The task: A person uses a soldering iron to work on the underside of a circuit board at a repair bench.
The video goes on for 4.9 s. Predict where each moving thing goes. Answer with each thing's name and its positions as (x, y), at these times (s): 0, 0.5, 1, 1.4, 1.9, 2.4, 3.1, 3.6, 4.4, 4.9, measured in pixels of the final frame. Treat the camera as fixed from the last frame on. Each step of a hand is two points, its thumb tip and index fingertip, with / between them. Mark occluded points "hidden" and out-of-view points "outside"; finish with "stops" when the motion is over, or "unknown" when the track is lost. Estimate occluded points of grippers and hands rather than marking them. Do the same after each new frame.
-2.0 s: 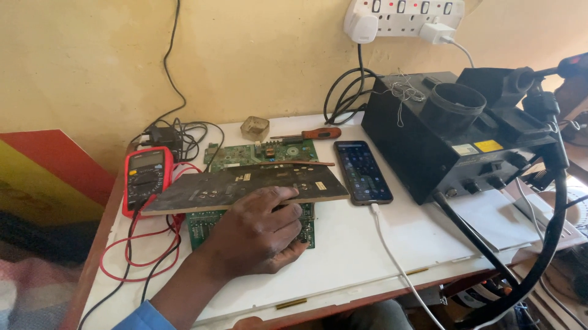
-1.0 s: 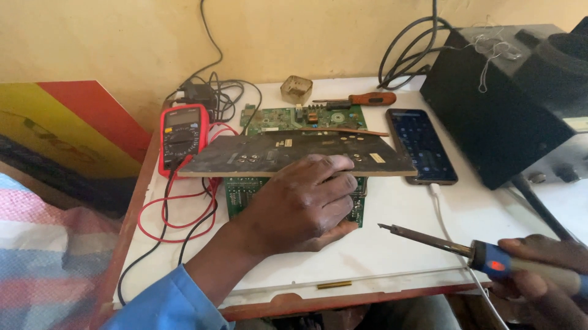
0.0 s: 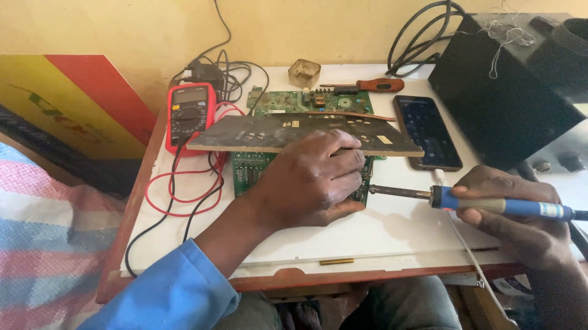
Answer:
blue-handled soldering iron: (464, 201) (465, 201) (466, 204) (466, 202) (456, 194) (456, 200) (445, 208) (453, 204) (524, 195) (527, 189)
left hand: (368, 206)/(345, 184) (369, 181)/(347, 199) (364, 189)/(345, 199) (354, 189)/(334, 200) (360, 202)/(338, 199) (339, 189)/(340, 196) (343, 192)/(330, 196) (348, 192)/(332, 199) (416, 203)/(390, 222) (414, 188)/(406, 198)
right hand: (467, 213)/(455, 192) (466, 218)/(456, 196) (466, 220)/(454, 197) (472, 215)/(459, 190) (465, 211)/(448, 183) (468, 215)/(452, 186) (442, 226)/(432, 201) (453, 222)/(441, 195) (548, 203)/(530, 183) (545, 196)/(530, 178)

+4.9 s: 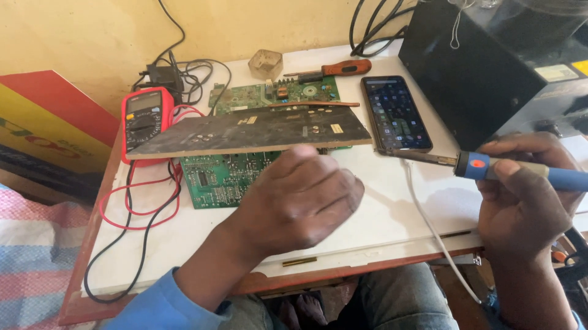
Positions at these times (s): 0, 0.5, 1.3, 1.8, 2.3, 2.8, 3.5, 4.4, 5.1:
blue-handled soldering iron: (489, 169) (465, 182) (416, 211) (467, 207) (457, 225) (443, 234) (430, 243) (432, 250) (432, 251)
green circuit board with attached wooden panel: (255, 154) (254, 151) (272, 136) (248, 113) (267, 162) (267, 161) (263, 162) (267, 160) (270, 160)
left hand: (357, 181)/(351, 193) (300, 139)/(276, 131) (317, 109)/(293, 114) (279, 42)/(248, 55) (320, 105)/(284, 126) (321, 108)/(286, 124) (316, 108)/(287, 120) (315, 104)/(285, 118) (314, 110)/(290, 121)
right hand: (506, 175)/(493, 156) (482, 192)/(470, 160) (415, 221)/(423, 188) (487, 199)/(425, 188) (486, 260)/(478, 200) (457, 247)/(453, 212) (449, 253)/(435, 229) (444, 263)/(438, 226) (437, 262)/(435, 229)

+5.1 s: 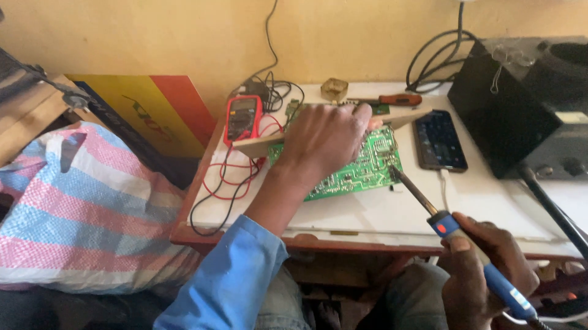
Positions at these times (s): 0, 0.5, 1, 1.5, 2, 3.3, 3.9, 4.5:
blue-handled soldering iron: (452, 234) (452, 235) (453, 232) (448, 217) (455, 162) (425, 160) (426, 161) (426, 164)
green circuit board with attached wooden panel: (335, 154) (334, 159) (334, 155) (329, 151) (329, 102) (327, 111) (327, 113) (329, 116)
left hand: (376, 122)/(356, 129) (378, 126)/(354, 132) (379, 129)/(357, 134) (370, 121)/(350, 123) (369, 65)/(344, 76) (362, 85)/(342, 90) stops
right hand: (455, 239)/(457, 220) (458, 239)/(461, 217) (459, 235)/(458, 215) (453, 215)/(453, 198) (458, 168)/(461, 148) (430, 155)/(430, 145) (429, 160)/(430, 148) (428, 162)/(430, 150)

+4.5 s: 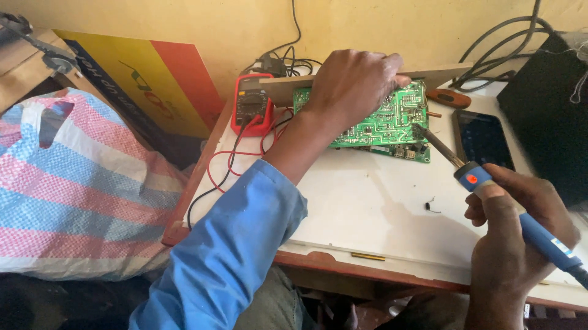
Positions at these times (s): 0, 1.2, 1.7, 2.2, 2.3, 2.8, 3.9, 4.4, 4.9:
blue-handled soldering iron: (483, 187) (476, 182) (472, 182) (481, 185) (478, 186) (476, 187) (481, 189) (478, 193) (462, 194)
right hand: (488, 185)/(490, 169) (488, 182)/(487, 164) (485, 181)/(484, 164) (489, 184)/(493, 165) (488, 184)/(491, 166) (483, 184)/(486, 166) (489, 190)/(493, 171) (487, 193)/(489, 177) (467, 191)/(475, 179)

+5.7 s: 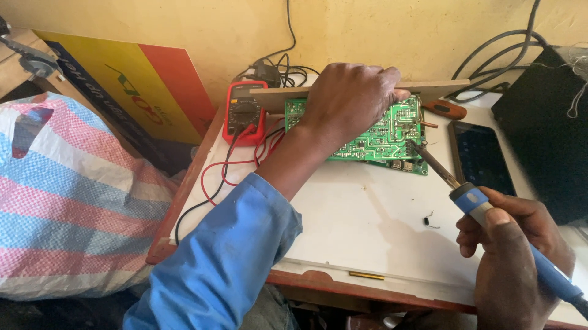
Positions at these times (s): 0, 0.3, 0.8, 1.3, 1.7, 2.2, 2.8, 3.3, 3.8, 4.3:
blue-handled soldering iron: (478, 207) (478, 206) (479, 207) (493, 210) (479, 209) stops
right hand: (493, 212)/(486, 197) (494, 212)/(486, 197) (494, 213)/(485, 196) (509, 218)/(502, 200) (492, 212)/(487, 194) (482, 212)/(484, 196) (487, 211)/(483, 199) (481, 211)/(478, 197) stops

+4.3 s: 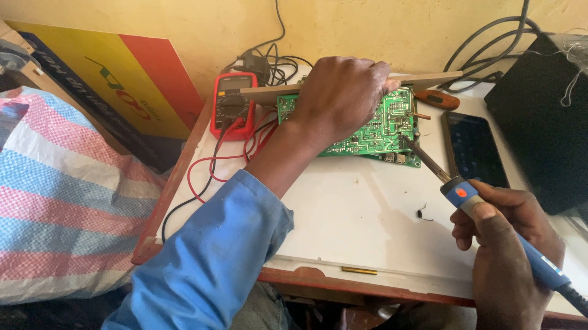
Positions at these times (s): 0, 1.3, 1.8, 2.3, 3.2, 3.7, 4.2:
right hand: (475, 204)/(475, 189) (481, 205)/(480, 189) (470, 203)/(470, 191) (473, 204)/(475, 191) (483, 208)/(478, 191) (486, 208)/(478, 192) (484, 216)/(471, 197)

